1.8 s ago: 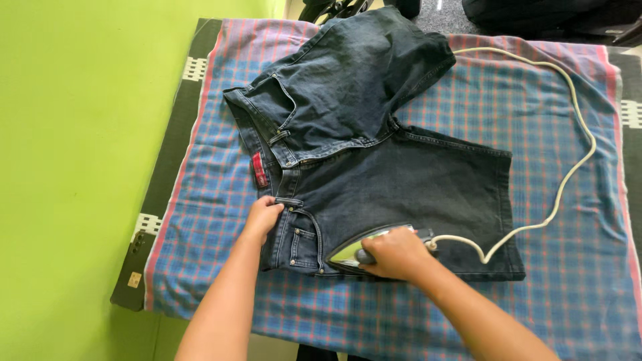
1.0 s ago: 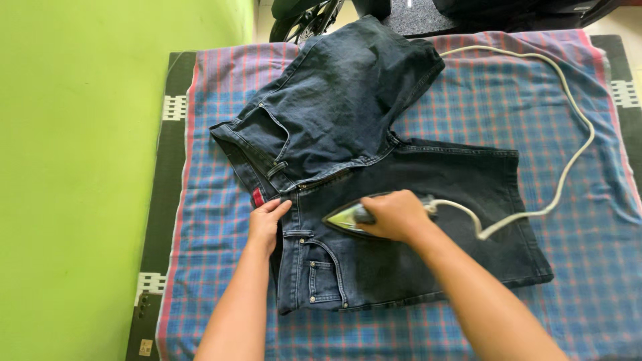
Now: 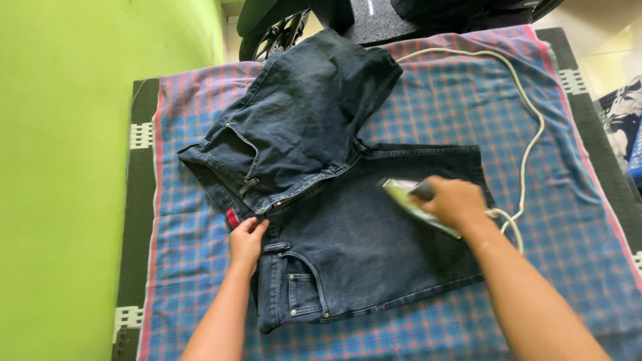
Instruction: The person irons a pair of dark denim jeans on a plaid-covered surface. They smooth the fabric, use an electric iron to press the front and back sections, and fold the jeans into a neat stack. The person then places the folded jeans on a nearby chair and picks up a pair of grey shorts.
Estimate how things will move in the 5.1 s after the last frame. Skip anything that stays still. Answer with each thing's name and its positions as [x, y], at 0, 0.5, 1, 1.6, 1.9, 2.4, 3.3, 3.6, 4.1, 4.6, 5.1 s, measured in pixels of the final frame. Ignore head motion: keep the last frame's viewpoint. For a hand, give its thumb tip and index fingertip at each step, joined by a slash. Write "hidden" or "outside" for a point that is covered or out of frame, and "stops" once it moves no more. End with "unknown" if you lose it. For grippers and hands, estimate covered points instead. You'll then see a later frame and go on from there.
dark denim jean shorts: [331, 183] [337, 184] [342, 182] [336, 185] [333, 184] [333, 180] [339, 180] [346, 182] [341, 182] [335, 175] [338, 180]
electric iron with white cord: [426, 205] [421, 191] [459, 202] [487, 247] [488, 242] [492, 240] [416, 203] [339, 218] [365, 250] [385, 281] [497, 218]
left hand: [266, 221]/[263, 219] [374, 237]/[359, 208] [371, 237]/[359, 209] [371, 233]/[359, 207] [369, 233]/[357, 206] [369, 233]/[357, 206] [363, 233]/[346, 209] [290, 260]/[277, 248] [264, 274]/[264, 281] [263, 273]/[264, 278] [291, 255]/[281, 250]
right hand: [410, 200]/[424, 191] [403, 185]/[423, 176] [441, 213]/[450, 198] [467, 252]/[486, 240] [489, 241]/[488, 219] [482, 241]/[490, 224] [397, 213]/[407, 194] [319, 229]/[327, 209] [348, 257]/[358, 241] [370, 292]/[382, 273] [477, 199]/[499, 191]

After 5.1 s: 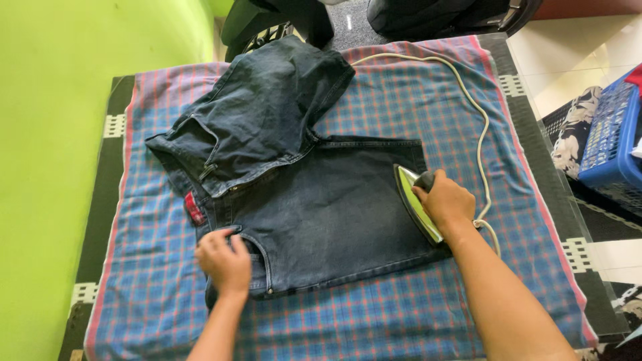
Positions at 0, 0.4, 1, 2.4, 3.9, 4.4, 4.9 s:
dark denim jean shorts: [289, 168] [291, 172] [293, 168] [299, 178] [221, 265] [219, 259] [212, 266]
electric iron with white cord: [423, 203] [414, 168] [484, 152] [471, 100] stops
left hand: [240, 238]/[230, 233] [347, 204]/[336, 184] [354, 204]/[337, 176] [216, 272]/[205, 268] [345, 264]/[340, 251] [353, 266]/[345, 250] [263, 314]/[264, 278]
right hand: [410, 187]/[431, 180] [400, 164]/[421, 154] [465, 151]/[478, 142] [447, 238]/[451, 242] [341, 161]/[330, 144] [342, 149]/[334, 141] [350, 245]/[366, 241]

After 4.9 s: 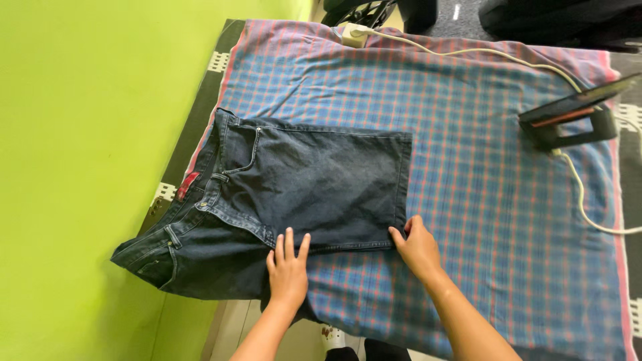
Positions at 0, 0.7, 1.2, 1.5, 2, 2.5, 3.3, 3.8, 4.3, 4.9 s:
dark denim jean shorts: [266, 211] [272, 218] [282, 212] [288, 210] [276, 216] [254, 189] [271, 203] [273, 220] stops
electric iron with white cord: [572, 118] [572, 118] [572, 118] [574, 101] [383, 207] [350, 222] [333, 185] [287, 147] [257, 138] [244, 172]
left hand: [298, 265]/[307, 235] [347, 230]/[338, 203] [391, 207]/[369, 181] [391, 210]/[372, 184] [325, 149]/[327, 144] [368, 153]/[369, 139] [256, 127]/[247, 109] [224, 156]/[213, 153] [225, 173]/[208, 172] [215, 189]/[206, 190]
right hand: [393, 229]/[410, 230] [360, 228]/[358, 204] [510, 151]/[537, 145] [557, 121]/[577, 119] [368, 214]/[373, 207] [335, 227]/[344, 221] [316, 199]/[325, 187] [277, 160]/[290, 149] [245, 146]/[260, 139] [234, 187]/[245, 177]

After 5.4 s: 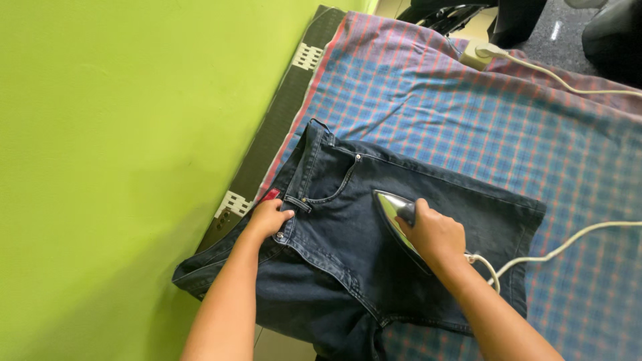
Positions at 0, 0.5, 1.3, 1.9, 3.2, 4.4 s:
dark denim jean shorts: [351, 256] [348, 252] [362, 265] [402, 274] stops
electric iron with white cord: [411, 226] [347, 190] [492, 337] [586, 267] [619, 308] [625, 273]
left hand: [292, 213]/[281, 208] [294, 211]/[284, 208] [325, 212]/[316, 192] [435, 259]/[427, 226] [421, 251]/[423, 225] [426, 258]/[423, 230]
right hand: [390, 220]/[412, 214] [334, 191]/[353, 184] [436, 317]/[444, 303] [497, 238]/[522, 231] [502, 289]/[505, 266] [496, 243]/[511, 232]

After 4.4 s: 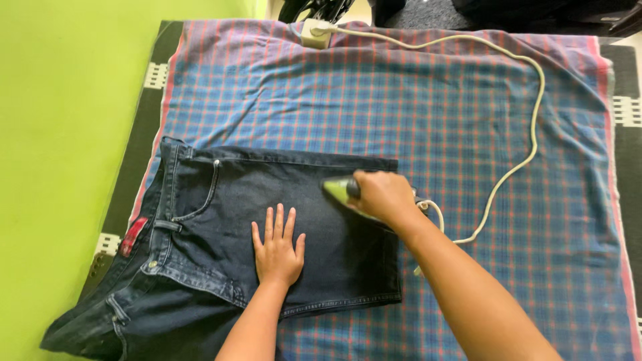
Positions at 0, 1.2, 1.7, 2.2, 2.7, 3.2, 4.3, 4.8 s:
dark denim jean shorts: [229, 261] [406, 303] [406, 303] [238, 282] [138, 275] [80, 327] hidden hidden
electric iron with white cord: [363, 197] outside [604, 146] [586, 138] stops
left hand: [303, 235]/[291, 209] [476, 223]/[469, 196] [405, 210]/[394, 186] [170, 250]/[149, 238] [97, 317]/[81, 316] [95, 329]/[79, 328] unknown
right hand: [348, 201]/[360, 186] outside [553, 167]/[574, 169] [291, 165]/[296, 159] [181, 153]/[176, 121] [158, 170]/[163, 147] unknown

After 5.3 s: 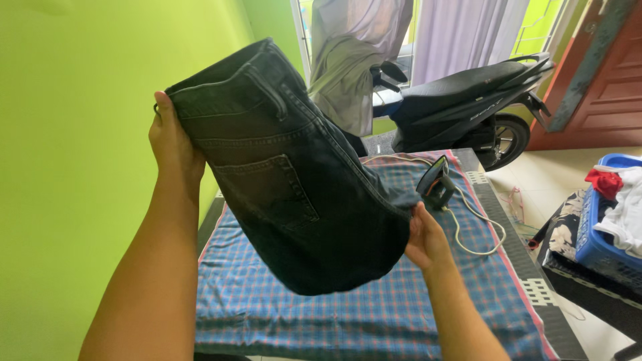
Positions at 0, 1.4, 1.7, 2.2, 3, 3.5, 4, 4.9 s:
dark denim jean shorts: [296, 186] [304, 239] [307, 236] [307, 238] [288, 209] [300, 180] [323, 233] [340, 222]
left hand: [155, 94]/[183, 92] [228, 270]/[223, 276] [231, 268]/[226, 273] [229, 266]/[223, 267] [208, 200]/[206, 204] [219, 182]/[217, 185] [250, 261]/[245, 254] [344, 212]/[344, 204]
right hand: [416, 203]/[393, 205] [366, 238]/[371, 237] [376, 270]/[388, 276] [379, 280]/[393, 283] [401, 205]/[412, 208] [418, 175]/[431, 174] [408, 257]/[419, 250] [389, 203]/[394, 196]

